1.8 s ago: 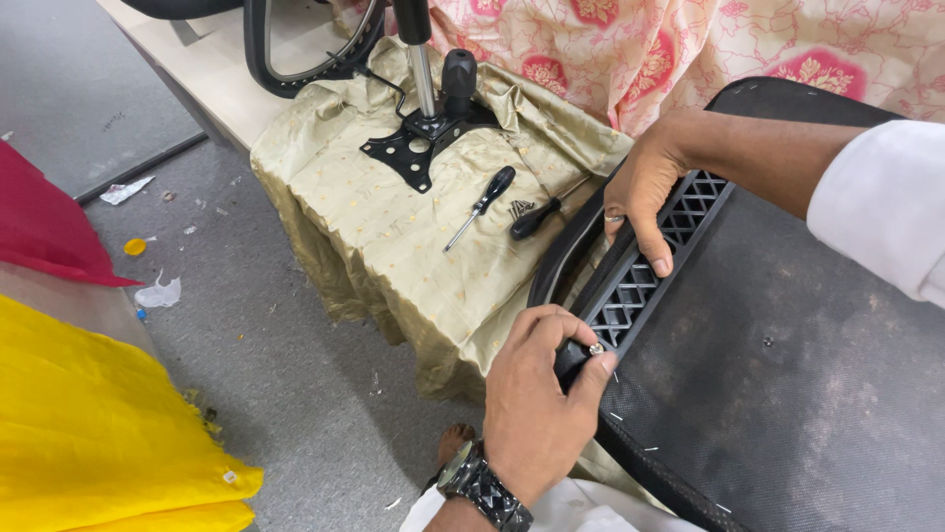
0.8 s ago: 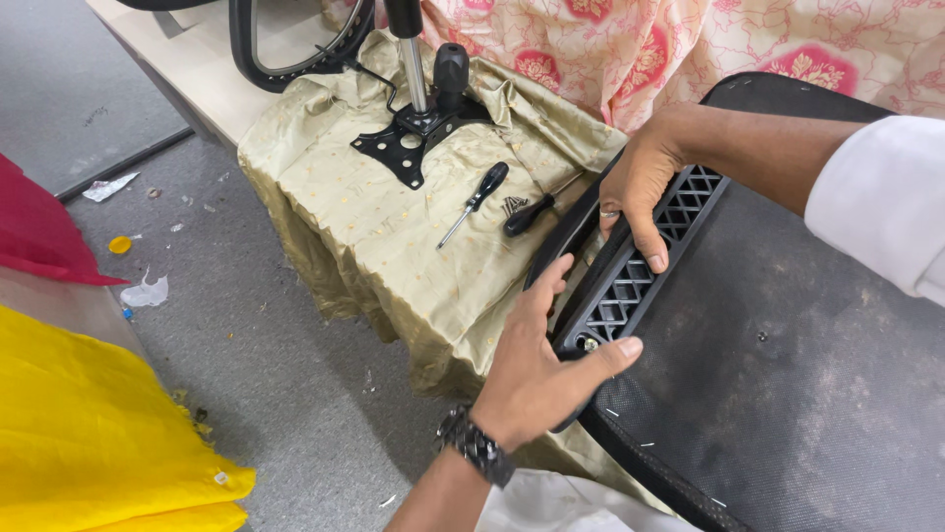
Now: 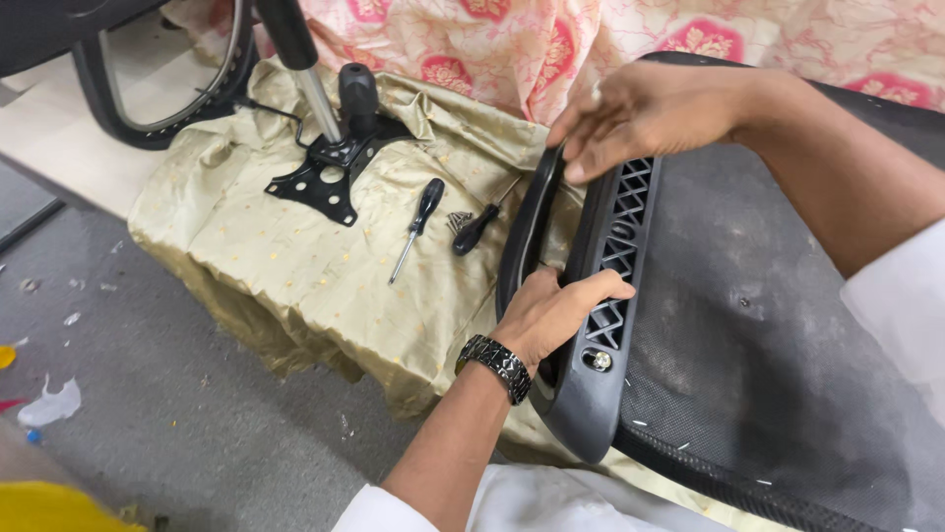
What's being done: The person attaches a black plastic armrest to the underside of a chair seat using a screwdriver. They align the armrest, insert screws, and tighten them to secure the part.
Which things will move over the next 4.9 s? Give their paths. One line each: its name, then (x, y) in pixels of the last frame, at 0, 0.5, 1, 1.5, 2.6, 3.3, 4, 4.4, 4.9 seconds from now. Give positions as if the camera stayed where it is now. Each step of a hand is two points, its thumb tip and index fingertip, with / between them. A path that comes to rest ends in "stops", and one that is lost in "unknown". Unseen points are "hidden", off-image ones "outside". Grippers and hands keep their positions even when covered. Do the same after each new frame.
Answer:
black plastic armrest: (617, 239) (613, 241) (633, 271) (639, 148) (639, 239) (652, 251) stops
large black-handled screwdriver: (416, 228) (416, 228) (416, 228) (418, 229) (755, 187) (919, 336) (837, 304) (816, 272) (832, 291)
silver screw: (600, 361) (600, 361) (600, 361) (600, 361) (600, 361) (600, 361) (645, 372) stops
left hand: (620, 287)/(609, 306) (625, 278)/(629, 294) (654, 285)/(608, 294) (691, 312)/(685, 301) (656, 268)/(648, 303) (667, 278)/(654, 290) stops
right hand: (579, 188)/(556, 152) (599, 176)/(610, 168) (429, 227)/(451, 217) (401, 203)/(424, 198) (797, 166)/(869, 123) (904, 328)/outside (801, 304)/outside (806, 247)/outside (834, 290)/outside

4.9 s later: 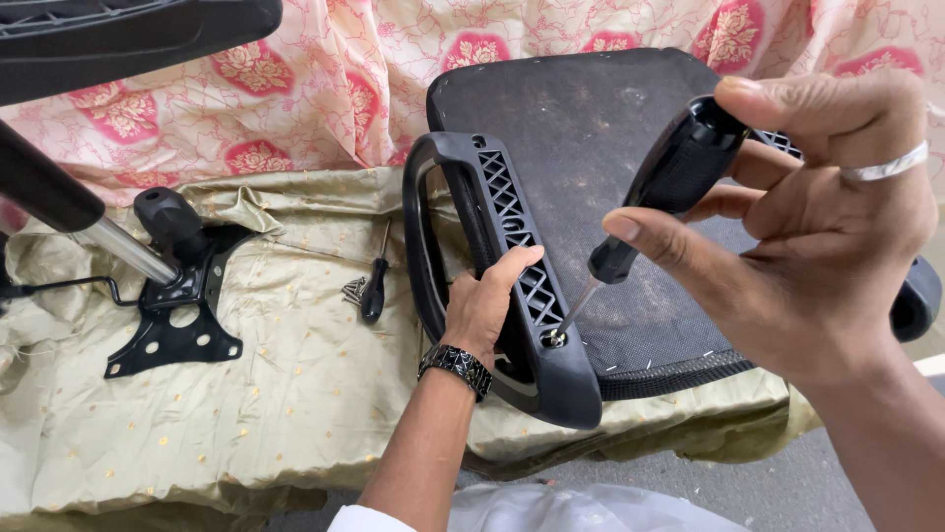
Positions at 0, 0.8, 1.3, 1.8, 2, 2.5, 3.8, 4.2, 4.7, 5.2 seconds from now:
large black-handled screwdriver: (644, 214) (649, 202) (637, 194) (637, 206) (642, 200) (644, 193) (657, 197) (642, 188) (653, 188) (646, 202)
left hand: (533, 251)/(534, 268) (532, 251)/(530, 267) (530, 248)/(531, 269) (534, 249)/(531, 268) (532, 248)/(532, 267) (533, 249)/(535, 267) (536, 250)/(523, 284) stops
right hand: (645, 212)/(747, 107) (646, 205)/(721, 83) (631, 190)/(690, 76) (662, 189)/(726, 98) (639, 184)/(724, 89) (639, 185)/(714, 82) (650, 199)/(722, 83) (653, 195)/(705, 70) (643, 168)/(716, 84) (645, 184)/(721, 86)

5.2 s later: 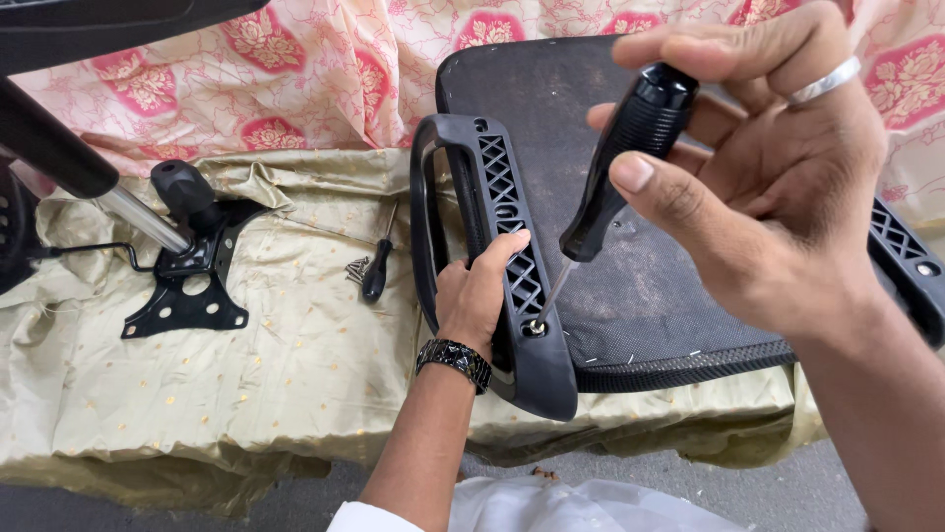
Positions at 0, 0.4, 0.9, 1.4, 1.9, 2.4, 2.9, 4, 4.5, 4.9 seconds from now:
large black-handled screwdriver: (605, 195) (621, 219) (607, 210) (587, 204) (583, 208) (589, 207) (602, 201) (615, 215) (608, 211) (625, 210)
silver screw: (536, 327) (560, 349) (557, 349) (524, 339) (529, 340) (532, 342) (538, 333) stops
left hand: (521, 236)/(513, 269) (517, 239)/(518, 261) (520, 232)/(524, 254) (514, 233)/(518, 249) (518, 235)/(513, 254) stops
right hand: (617, 176)/(699, 71) (630, 213)/(708, 94) (621, 191)/(676, 84) (595, 152)/(657, 76) (597, 171)/(656, 82) (595, 175)/(658, 83) (609, 193)/(684, 84) (614, 192)/(704, 93) (622, 206)/(696, 110) (625, 192)/(727, 95)

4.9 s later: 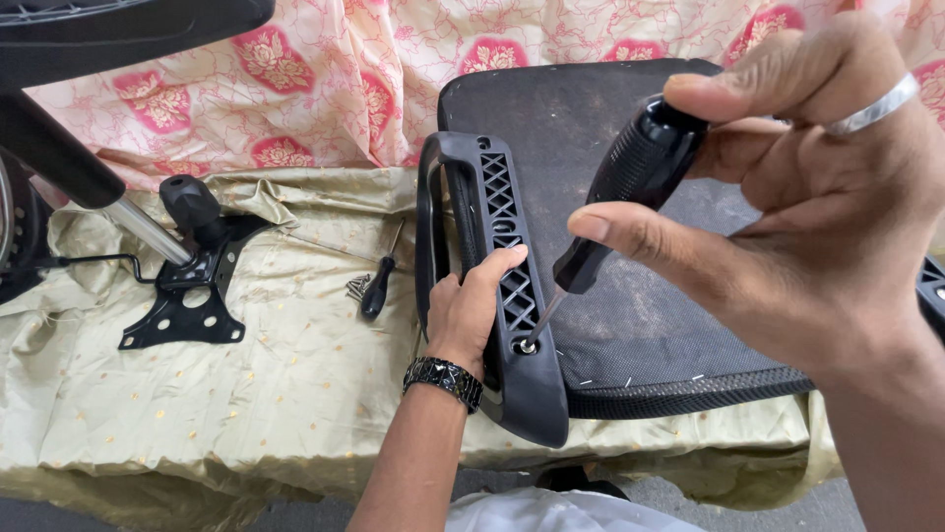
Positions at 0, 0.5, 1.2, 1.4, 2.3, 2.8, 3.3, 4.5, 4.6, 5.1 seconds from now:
large black-handled screwdriver: (608, 217) (605, 224) (588, 227) (598, 226) (590, 221) (600, 227) (601, 225) (599, 221) (597, 221) (578, 220)
right hand: (609, 200)/(705, 100) (621, 203)/(703, 110) (612, 220)/(685, 119) (594, 221)/(677, 113) (596, 226)/(690, 122) (598, 228)/(680, 107) (610, 215)/(690, 116) (616, 197)/(685, 119) (602, 185)/(676, 102) (590, 207)/(659, 110)

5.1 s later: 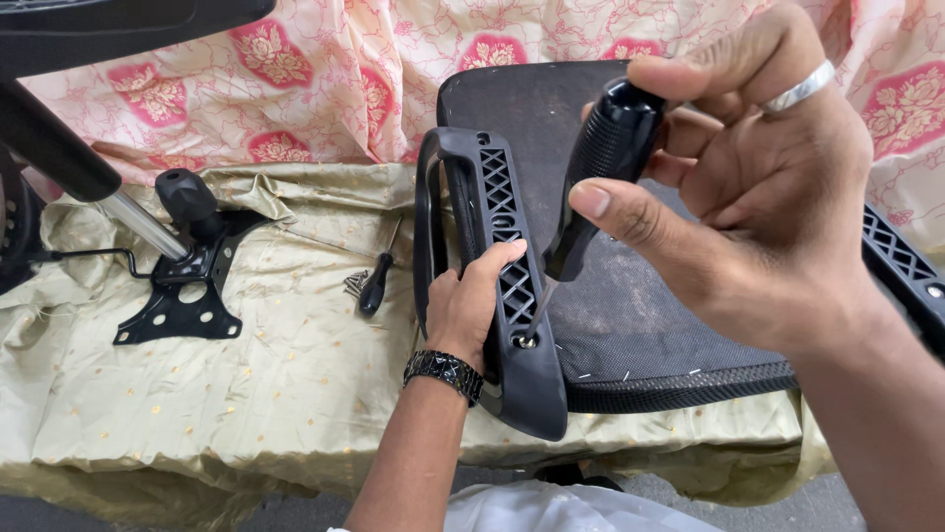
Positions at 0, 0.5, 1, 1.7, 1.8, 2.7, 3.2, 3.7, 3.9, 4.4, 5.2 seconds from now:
large black-handled screwdriver: (586, 210) (605, 208) (591, 213) (599, 203) (592, 200) (565, 221) (579, 218) (577, 217) (583, 225) (585, 199) (725, 156)
left hand: (515, 246)/(513, 267) (518, 245)/(508, 271) (519, 247)/(515, 273) (520, 244)/(506, 273) (519, 244)/(506, 273) (518, 246)/(502, 279) (518, 245)/(504, 281) (516, 242)/(499, 279) (515, 242)/(496, 279) (521, 241)/(498, 276) (523, 252)/(508, 284)
right hand: (598, 198)/(667, 102) (591, 187)/(683, 98) (576, 197)/(662, 102) (596, 198)/(668, 101) (611, 198)/(676, 109) (572, 216)/(623, 131) (602, 208)/(649, 126) (597, 196)/(638, 112) (574, 201)/(637, 101) (591, 190)/(650, 95) (778, 65)/(814, 36)

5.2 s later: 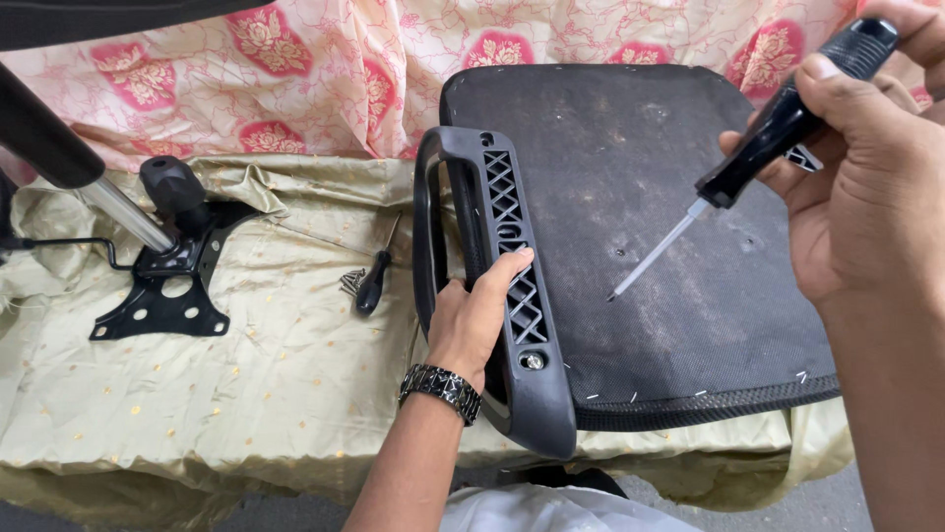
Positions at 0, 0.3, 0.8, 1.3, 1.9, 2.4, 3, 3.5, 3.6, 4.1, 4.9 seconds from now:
large black-handled screwdriver: (746, 166) (741, 179) (733, 167) (744, 168) (734, 170) (744, 185) (671, 225) (612, 249) (587, 244) (648, 240) (704, 244)
silver screw: hidden hidden hidden hidden hidden hidden hidden hidden (400, 193) (466, 202) (599, 220)
left hand: (526, 255)/(507, 284) (525, 249)/(519, 265) (524, 243)/(521, 239) (512, 233)/(514, 235) (499, 215)/(510, 228) (331, 300)/(333, 300) (349, 291)/(333, 296) (344, 225)/(339, 231) (400, 201)/(401, 192) (559, 220)/(558, 182) (504, 208)/(506, 227)
right hand: (813, 72)/(852, 42) (801, 97)/(845, 50) (780, 88)/(811, 51) (781, 93)/(815, 53) (761, 99)/(786, 59) (778, 84)/(785, 68) (701, 109)/(721, 102) (604, 137)/(623, 129) (533, 177)/(558, 177) (569, 212)/(588, 223) (624, 228)/(625, 223)

